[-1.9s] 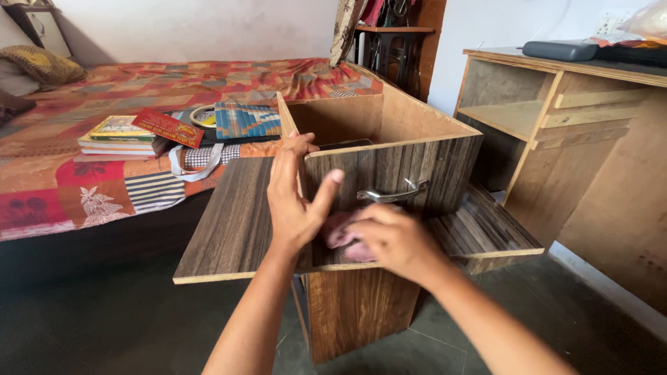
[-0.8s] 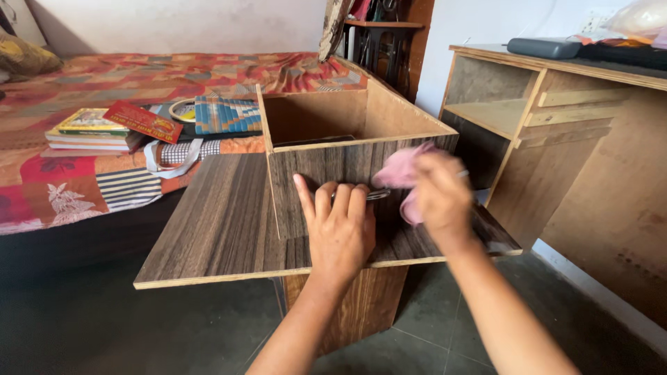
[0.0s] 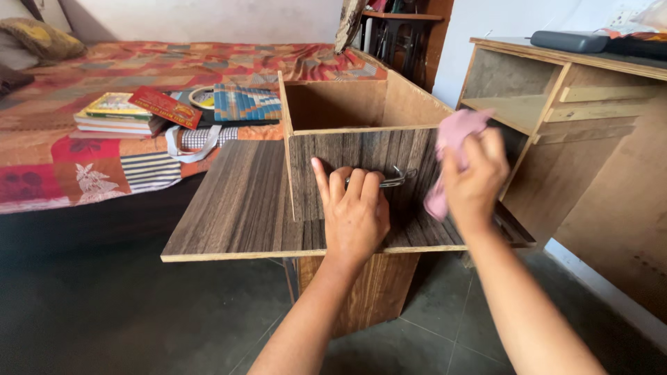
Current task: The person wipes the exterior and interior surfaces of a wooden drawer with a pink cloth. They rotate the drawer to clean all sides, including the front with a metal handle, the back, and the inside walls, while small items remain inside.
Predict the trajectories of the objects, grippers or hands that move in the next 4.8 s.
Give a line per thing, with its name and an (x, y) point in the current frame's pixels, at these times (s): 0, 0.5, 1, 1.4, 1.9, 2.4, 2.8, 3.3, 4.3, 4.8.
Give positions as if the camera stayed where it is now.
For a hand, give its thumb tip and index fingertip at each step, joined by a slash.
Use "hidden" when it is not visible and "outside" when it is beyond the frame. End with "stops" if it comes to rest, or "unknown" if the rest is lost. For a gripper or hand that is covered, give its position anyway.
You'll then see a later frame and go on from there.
wooden drawer with metal handle: (370, 151) (368, 149) (363, 153) (360, 152) (363, 154) (362, 154) (360, 152) (365, 152) (362, 148) (353, 148)
pink cloth: (453, 151) (353, 179) (350, 188) (348, 183) (349, 183) (348, 180) (429, 166) (384, 232) (400, 133) (397, 158)
left hand: (374, 197)/(376, 181) (334, 190)/(319, 166) (321, 187)/(307, 164) (320, 185)/(307, 167) (323, 185)/(311, 168) (322, 185)/(312, 170) (324, 186)/(317, 171) (330, 186)/(327, 175) (390, 147)/(385, 135) (457, 139)/(458, 117)
right hand: (445, 151)/(452, 150) (372, 189)/(365, 180) (340, 185)/(355, 186) (336, 185)/(355, 181) (345, 187)/(358, 185) (357, 187)/(353, 177) (423, 154)/(420, 146) (360, 192)/(358, 178) (410, 170)/(446, 143) (418, 178)/(423, 164)

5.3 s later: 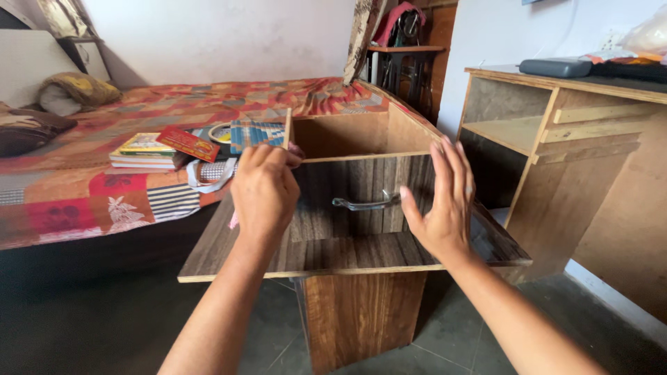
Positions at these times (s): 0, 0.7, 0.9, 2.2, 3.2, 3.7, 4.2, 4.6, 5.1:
wooden drawer with metal handle: (363, 175) (364, 179) (365, 176) (339, 109) (338, 115) stops
pink cloth: (238, 217) (274, 190) (275, 182) hidden hidden hidden hidden hidden hidden
small crumpled red and brown wrapper: hidden hidden hidden (326, 187) (320, 167) (317, 186) (329, 159) (333, 154) (325, 157)
left hand: (283, 160)/(293, 161) (305, 148)/(285, 162) (290, 143)/(283, 152) (269, 142)/(254, 119) (266, 149)/(253, 126) (266, 151)/(251, 128) stops
right hand: (404, 188)/(437, 144) (422, 150)/(432, 148) (416, 150)/(430, 149) (417, 139)/(429, 122) (339, 180)/(333, 172) (330, 177)/(313, 167) (344, 155)/(346, 145) (347, 153)/(349, 146) (338, 153)/(341, 145)

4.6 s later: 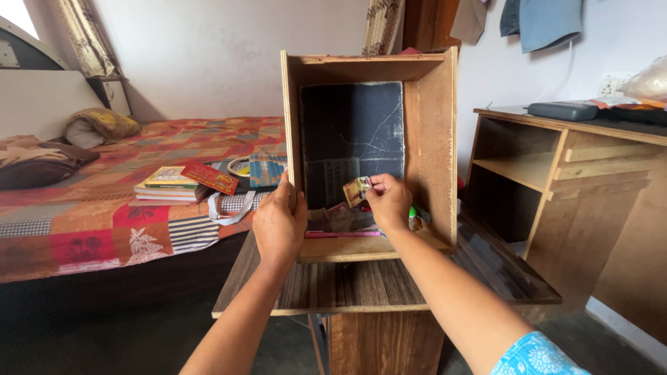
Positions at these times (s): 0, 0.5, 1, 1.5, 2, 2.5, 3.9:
small crumpled red and brown wrapper: (356, 191) (350, 194) (346, 205) (350, 203) stops
left hand: (299, 195)/(285, 171) (299, 195)/(285, 172) (298, 196)/(284, 171) (298, 196)/(284, 172) (298, 197)/(283, 175) (327, 210)/(318, 182) (417, 208)/(407, 209)
right hand: (370, 189)/(372, 183) (362, 190)/(366, 182) (357, 196)/(356, 188) (349, 205)/(353, 178) (423, 204)/(413, 186) (435, 176)/(447, 156) (438, 177)/(451, 152)

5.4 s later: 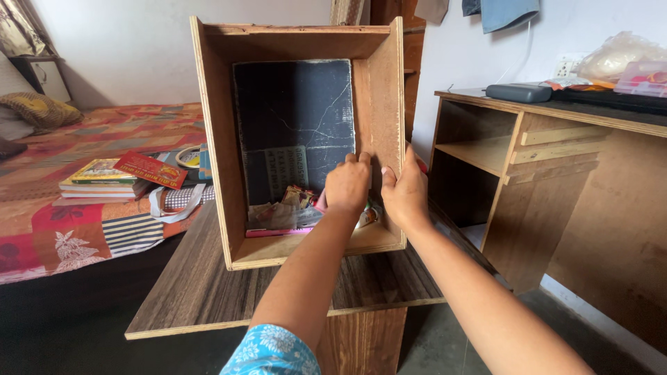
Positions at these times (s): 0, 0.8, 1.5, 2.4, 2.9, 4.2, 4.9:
pink cloth: (323, 200) (323, 190) (322, 242) (380, 295) hidden hidden (353, 239)
left hand: (360, 174)/(362, 162) (365, 169)/(366, 167) (374, 210)/(371, 197) (373, 288)/(354, 263) (343, 272)/(355, 243) (258, 204)/(254, 196) (354, 213)/(347, 207)
right hand: (387, 168)/(395, 142) (387, 168)/(396, 143) (386, 169)/(399, 143) (391, 168)/(402, 141) (390, 169)/(403, 141) (389, 172)/(402, 144) (388, 170)/(409, 142)

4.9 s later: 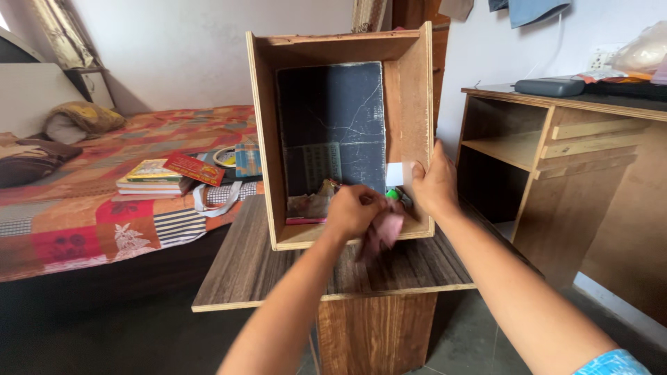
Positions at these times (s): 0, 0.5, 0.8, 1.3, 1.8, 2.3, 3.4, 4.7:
wooden drawer with metal handle: (342, 138) (339, 139) (339, 139) (339, 139) (340, 141) (339, 141) (348, 138) (346, 151)
pink cloth: (384, 229) (374, 248) (357, 250) (373, 228) (393, 173) (410, 126) (421, 132) (418, 155)
left hand: (384, 205)/(377, 200) (371, 201)/(372, 203) (364, 197)/(367, 196) (352, 189)/(354, 187) (369, 210)/(353, 187) (384, 212)/(357, 178) (387, 217)/(359, 183) (404, 235)/(396, 170)
right hand: (416, 164)/(436, 137) (360, 188)/(379, 145) (349, 190)/(361, 157) (379, 200)/(367, 189) (417, 184)/(423, 182) (403, 156)/(403, 136) (411, 170)/(415, 174) (424, 179)/(426, 167)

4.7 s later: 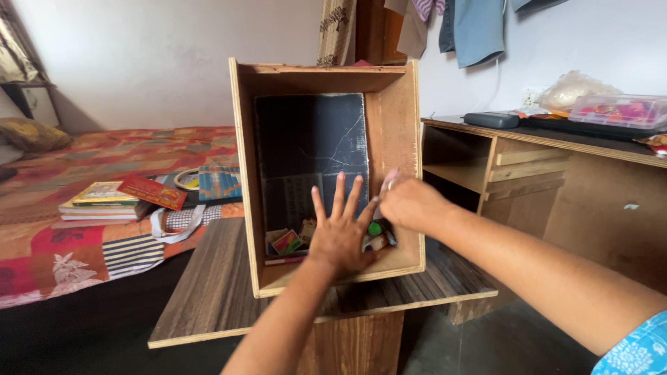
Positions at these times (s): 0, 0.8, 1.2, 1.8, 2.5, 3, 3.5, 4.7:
pink cloth: (391, 180) (389, 93) (389, 102) (379, 199) (375, 181) (361, 106) (382, 85) (389, 85)
left hand: (381, 258)/(372, 194) (384, 262)/(369, 170) (385, 264)/(360, 171) (386, 263)/(356, 172) (351, 194)/(361, 165) (355, 105)/(339, 107) (385, 80)/(379, 96) (397, 81)/(390, 87)
right hand: (397, 203)/(398, 192) (376, 125)/(384, 109) (375, 140)/(383, 132) (382, 197)/(372, 191) (420, 122)/(454, 77) (407, 125)/(419, 114) (407, 128)/(416, 123) (406, 127)/(415, 120)

